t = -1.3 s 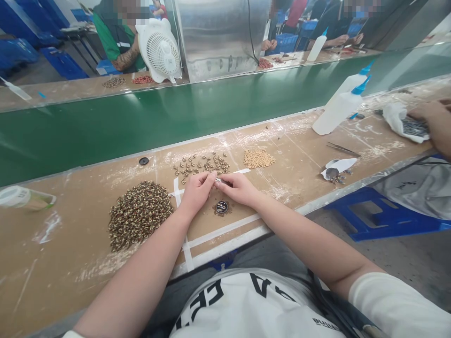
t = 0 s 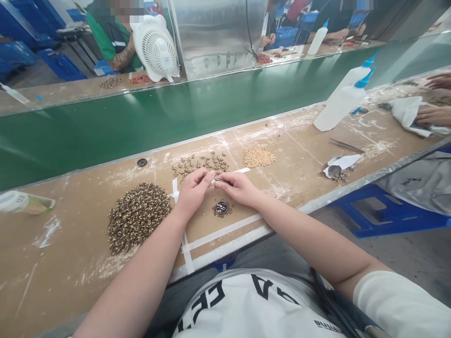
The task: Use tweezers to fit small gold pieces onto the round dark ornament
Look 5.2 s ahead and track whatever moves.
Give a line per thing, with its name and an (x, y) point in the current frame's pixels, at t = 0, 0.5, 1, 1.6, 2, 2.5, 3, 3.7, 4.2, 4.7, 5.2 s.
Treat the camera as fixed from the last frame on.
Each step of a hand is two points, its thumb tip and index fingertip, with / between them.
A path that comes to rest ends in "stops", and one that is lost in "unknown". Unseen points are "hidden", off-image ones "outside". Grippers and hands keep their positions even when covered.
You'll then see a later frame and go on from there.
metal tweezers: (221, 180) (215, 181) (284, 163) (283, 164) (283, 173) (260, 211) (253, 200) (228, 180) (230, 178) (230, 179) (229, 183)
left hand: (213, 172)/(207, 186) (206, 170)/(199, 186) (205, 173)/(211, 183) (211, 176)/(214, 188) (214, 179)/(214, 191) (216, 179)/(216, 192) (226, 184)/(223, 196) (218, 175)/(216, 184) (222, 175)/(220, 184) stops
right hand: (215, 184)/(223, 190) (215, 184)/(218, 189) (287, 165)/(286, 167) (284, 165)/(281, 167) (282, 178)/(278, 176) (263, 216)/(259, 211) (253, 203)/(249, 201) (231, 185)/(227, 181) stops

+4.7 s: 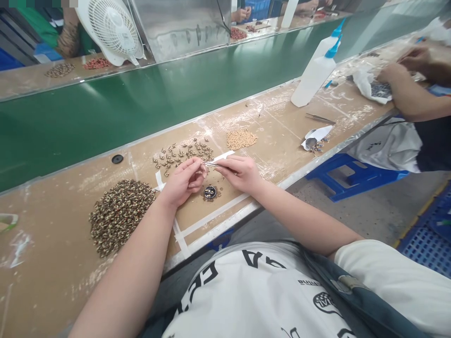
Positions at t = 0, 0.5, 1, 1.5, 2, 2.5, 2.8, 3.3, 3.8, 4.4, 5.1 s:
metal tweezers: (213, 163) (213, 167) (214, 170) (240, 198) (278, 252) (318, 277) (285, 241) (255, 216) (250, 217) (234, 182) (226, 189)
left hand: (203, 160)/(203, 169) (204, 164)/(200, 171) (201, 167)/(203, 176) (189, 198)/(187, 224) (229, 258)/(202, 288) (266, 279)/(238, 322) (253, 244)/(236, 277) (232, 218)/(232, 245) (231, 222)/(223, 249) (154, 191)/(152, 193) (156, 192)/(154, 195)
right hand: (217, 168)/(212, 166) (216, 171)/(211, 169) (217, 172)/(212, 169) (241, 205)/(232, 205) (302, 275)/(264, 255) (348, 311)/(296, 284) (298, 259)/(274, 247) (255, 222)/(254, 225) (252, 223)/(248, 221) (234, 185)/(231, 185) (227, 191)/(224, 193)

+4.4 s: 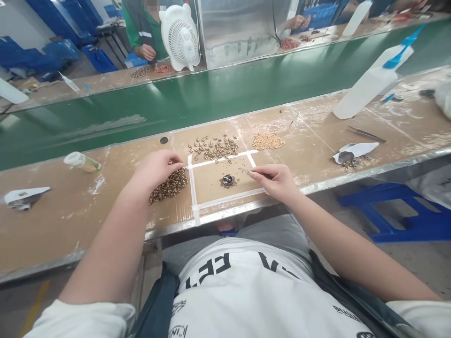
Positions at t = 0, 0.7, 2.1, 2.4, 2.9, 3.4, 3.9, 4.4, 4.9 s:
metal tweezers: (251, 173) (243, 180) (243, 178) (240, 177) (239, 164) (241, 162) (237, 165) stops
left hand: (186, 166)/(184, 168) (186, 169)/(184, 171) (221, 157)/(218, 156) (223, 159)/(222, 158) (229, 164)/(228, 158) (230, 163)/(229, 159) stops
right hand: (250, 175)/(248, 176) (243, 181)/(241, 184) (242, 176)/(240, 179) (240, 175)/(239, 178) (241, 167)/(239, 168) (242, 165)/(240, 166) (238, 168)/(235, 168) stops

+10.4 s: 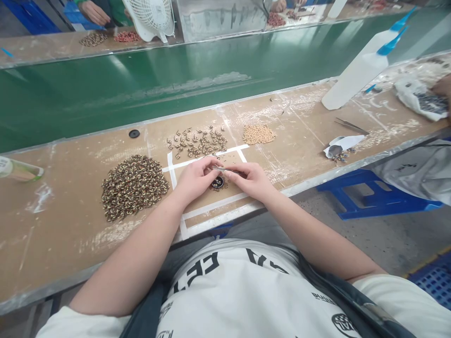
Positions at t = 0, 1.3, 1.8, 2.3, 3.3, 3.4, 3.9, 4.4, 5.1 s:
metal tweezers: (225, 169) (275, 161) (282, 141) (280, 139) (249, 147) (227, 153) (219, 161) (219, 162) (220, 156)
left hand: (218, 171)/(221, 168) (184, 142)/(191, 159) (196, 147)/(202, 155) (197, 146)/(202, 155) (209, 152)/(212, 160) (208, 151)/(212, 158) (211, 156)/(211, 169) (212, 156)/(206, 171) (203, 148)/(201, 162)
right hand: (224, 174)/(219, 171) (276, 164)/(273, 165) (285, 144)/(283, 143) (284, 142)/(281, 142) (249, 149)/(245, 149) (232, 155)/(228, 155) (223, 165)/(218, 164) (221, 166)/(217, 164) (225, 160)/(220, 156)

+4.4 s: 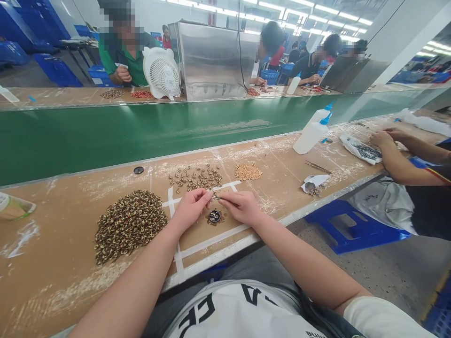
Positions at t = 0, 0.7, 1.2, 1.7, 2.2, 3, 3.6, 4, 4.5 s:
metal tweezers: (218, 197) (219, 191) (221, 193) (221, 193) (220, 196) (221, 200) (222, 198) (225, 191) (245, 184)
left hand: (213, 192)/(207, 206) (206, 185)/(204, 197) (210, 187)/(209, 200) (212, 189)/(210, 198) (211, 189)/(209, 198) (214, 193)/(212, 201) (215, 194)/(215, 193) (201, 185)/(203, 197) (198, 184)/(197, 200)
right hand: (221, 201)/(216, 199) (224, 195)/(219, 191) (222, 197)/(219, 193) (222, 198)/(218, 194) (221, 201)/(217, 195) (217, 204)/(215, 201) (218, 202)/(214, 200) (224, 195)/(220, 193) (245, 188)/(240, 185)

